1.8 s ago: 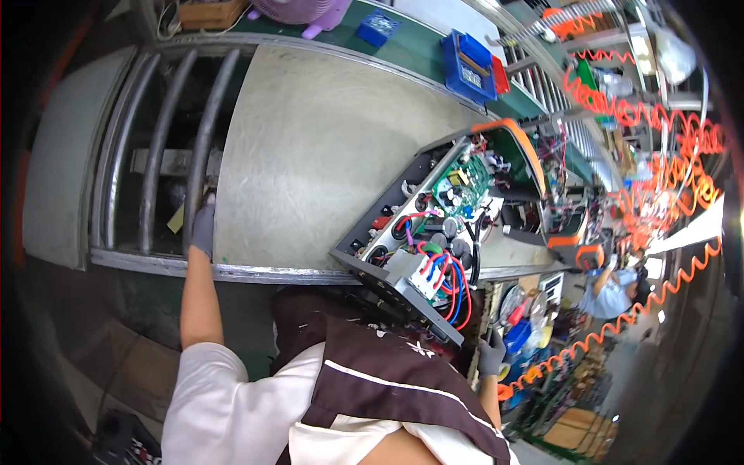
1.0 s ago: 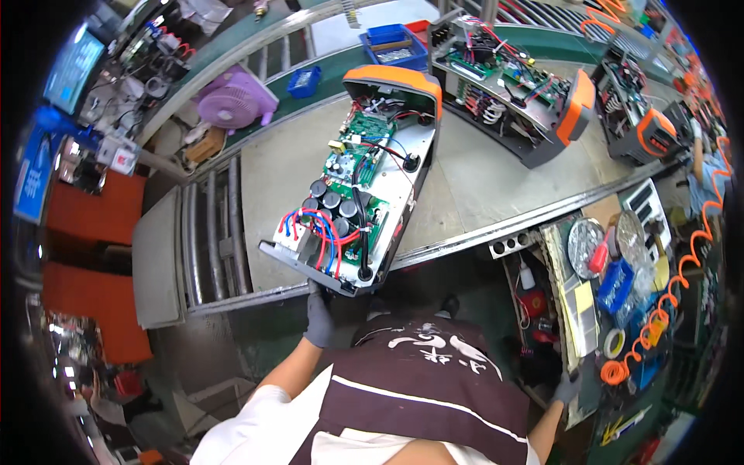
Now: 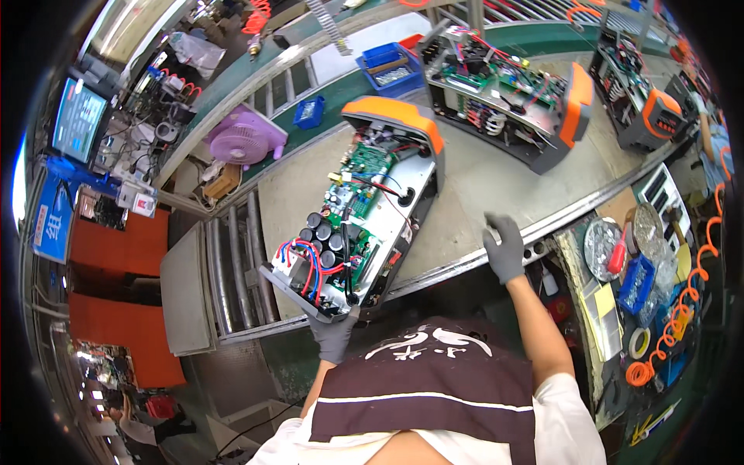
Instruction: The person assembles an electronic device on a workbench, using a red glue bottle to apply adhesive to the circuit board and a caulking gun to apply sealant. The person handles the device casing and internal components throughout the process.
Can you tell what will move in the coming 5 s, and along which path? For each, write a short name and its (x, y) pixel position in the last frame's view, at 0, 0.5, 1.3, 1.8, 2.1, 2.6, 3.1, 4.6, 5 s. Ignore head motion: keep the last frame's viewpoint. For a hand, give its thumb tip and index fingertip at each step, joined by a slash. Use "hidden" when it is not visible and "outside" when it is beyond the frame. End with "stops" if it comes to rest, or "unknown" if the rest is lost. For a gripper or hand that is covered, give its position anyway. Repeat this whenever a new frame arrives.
open gray and orange electronic device: (360, 212) (356, 212) (371, 207) (360, 196) (336, 194) (346, 201) (357, 193) stops
red glue bottle: (617, 256) (617, 256) (617, 256) (617, 256) (617, 256) (620, 253) (614, 268) (247, 178) (250, 181)
left hand: (355, 307)/(319, 289) (313, 299)/(296, 279) (257, 253)/(249, 245) (236, 204)/(240, 197) (227, 211)/(227, 206) (229, 204)/(231, 201) (236, 199)/(234, 197) (229, 228)/(247, 206) (229, 227)/(245, 204)
right hand: (485, 236)/(489, 215) (421, 173)/(433, 149) (427, 177)/(449, 143) (402, 154)/(420, 121) (516, 219)/(530, 203) (611, 259)/(628, 254) (619, 270)/(612, 264) (249, 184)/(266, 168) (253, 188)/(268, 171)

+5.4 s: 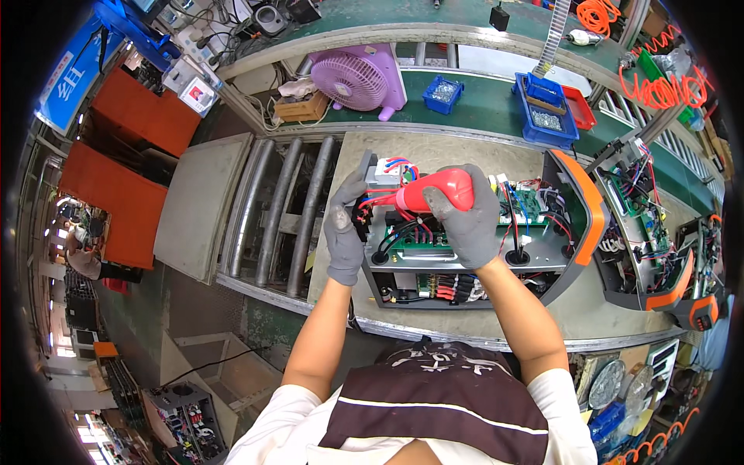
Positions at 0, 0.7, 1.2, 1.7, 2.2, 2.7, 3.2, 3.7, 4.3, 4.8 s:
open gray and orange electronic device: (479, 232) (480, 237) (464, 240) (416, 243) (403, 248) (402, 246) (415, 244) (472, 236) stops
red glue bottle: (435, 193) (451, 223) (454, 262) (275, 228) (272, 223) (276, 220) (356, 172) (611, 271) (533, 308) (528, 288)
left hand: (338, 212)/(363, 186) (341, 208)/(363, 184) (353, 199)/(366, 180) (369, 198)/(374, 176) (355, 203)/(372, 173) (355, 205)/(371, 175) (362, 202)/(369, 178) (354, 191)/(364, 175) (344, 192)/(355, 175) (346, 197)/(357, 177)
right hand: (421, 193)/(443, 181) (425, 207)/(448, 187) (505, 235)/(504, 213) (376, 190)/(393, 159) (371, 206)/(381, 170) (375, 202)/(388, 167) (427, 126)/(441, 115) (636, 288)/(629, 253) (499, 289)/(539, 271) (508, 272)/(539, 253)

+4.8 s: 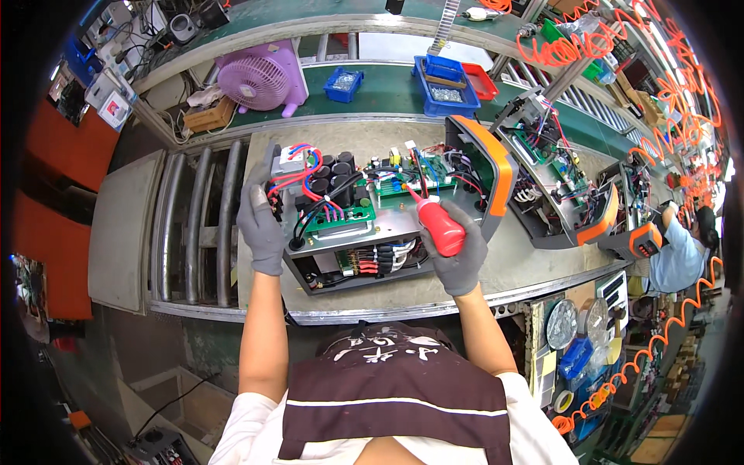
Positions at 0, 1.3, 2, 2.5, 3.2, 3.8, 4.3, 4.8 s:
red glue bottle: (439, 226) (443, 228) (443, 225) (458, 219) (473, 218) (475, 221) (485, 223) (484, 223)
right hand: (425, 231)/(451, 207) (428, 232)/(455, 211) (430, 228)/(454, 207) (450, 219)/(476, 204) (466, 217)/(490, 208) (464, 219)/(489, 210) (473, 221)/(499, 213) (470, 220)/(498, 212)

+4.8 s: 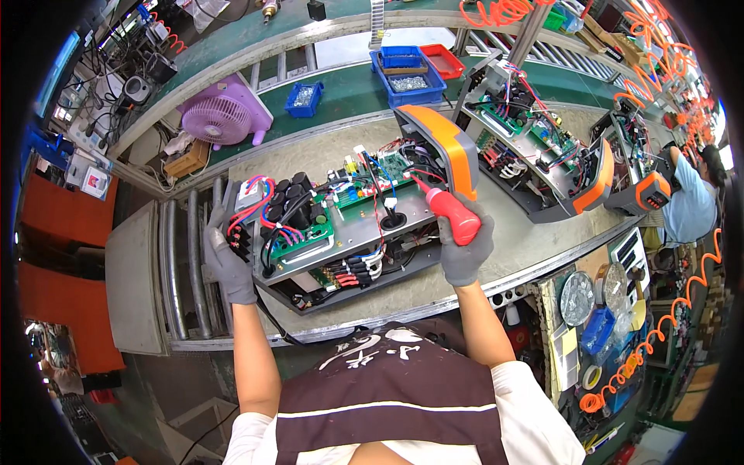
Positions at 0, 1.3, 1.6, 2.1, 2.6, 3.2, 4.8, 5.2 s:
red glue bottle: (453, 215) (377, 208) (376, 208) (389, 210) (332, 240) (513, 243) (476, 265) (468, 259)
left hand: (212, 231)/(221, 211) (211, 235)/(220, 213) (211, 232)/(220, 212) (211, 227)/(220, 209) (217, 225)/(224, 205) (227, 216)/(229, 200) (228, 198)/(225, 191) (220, 196)/(217, 190)
right hand: (438, 215)/(467, 201) (363, 216)/(385, 188) (365, 215)/(385, 188) (375, 220)/(398, 190) (349, 266)/(329, 230) (544, 245)/(518, 232) (482, 267)/(489, 256) (488, 258)/(473, 251)

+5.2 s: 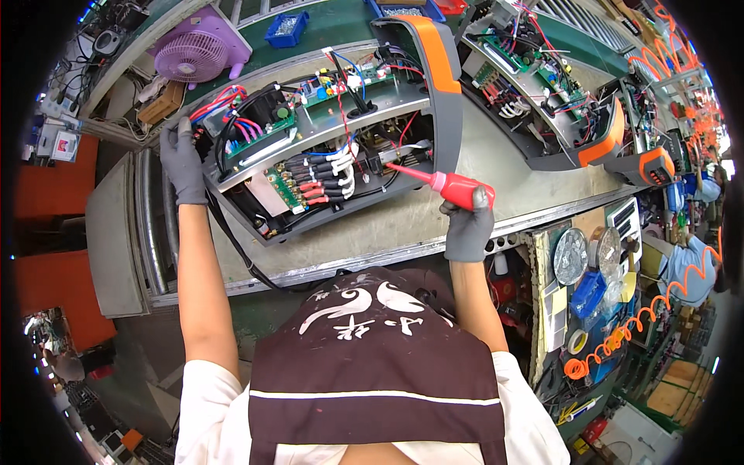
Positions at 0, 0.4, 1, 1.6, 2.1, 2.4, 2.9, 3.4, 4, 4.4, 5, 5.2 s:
open gray and orange electronic device: (325, 134) (323, 134) (320, 132) (327, 130) (328, 192) (326, 186) (361, 194) stops
red glue bottle: (460, 189) (459, 185) (472, 185) (504, 185) (555, 219) (536, 241) (494, 236) (462, 195) (464, 198) (468, 201) (442, 180) (439, 180)
left hand: (185, 120)/(183, 115) (179, 119)/(179, 112) (181, 113)/(183, 107) (187, 130)/(184, 122) (241, 285)/(234, 266) (256, 287)/(243, 261) (430, 163)/(443, 145) (427, 163)/(433, 159) (427, 165)/(434, 161) (426, 166)/(436, 160) (404, 185)/(435, 153) (408, 191)/(434, 155)
right hand: (483, 190)/(465, 183) (486, 185)/(465, 180) (499, 189)/(477, 182) (536, 196)/(502, 175) (586, 234)/(555, 198) (576, 263)/(554, 227) (473, 238)/(520, 236) (446, 199)/(479, 182) (454, 196)/(479, 182) (455, 204)/(482, 188) (431, 183)/(455, 163) (430, 182)/(452, 164)

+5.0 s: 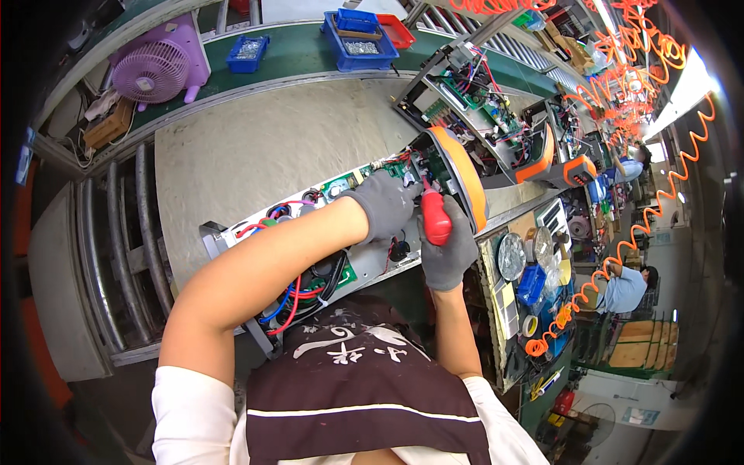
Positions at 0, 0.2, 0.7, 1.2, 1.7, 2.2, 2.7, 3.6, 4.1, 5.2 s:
red glue bottle: (435, 215) (432, 215) (425, 217) (437, 210) (433, 188) (445, 197) (449, 208) (438, 208) (438, 208) (466, 252)
left hand: (392, 219)/(416, 190) (394, 224)/(414, 191) (399, 226)/(410, 193) (409, 217)/(408, 200) (414, 230)/(420, 211) (408, 223)/(413, 207) (401, 218)/(412, 189) (397, 217)/(403, 190) (400, 215)/(401, 196) (390, 206)/(397, 195)
right hand: (422, 217)/(448, 202) (421, 216)/(446, 203) (420, 220)/(435, 204) (423, 211)/(450, 196) (421, 191)/(442, 170) (430, 200)/(459, 182) (435, 209)/(466, 194) (422, 208)/(453, 193) (421, 208)/(452, 192) (444, 256)/(486, 251)

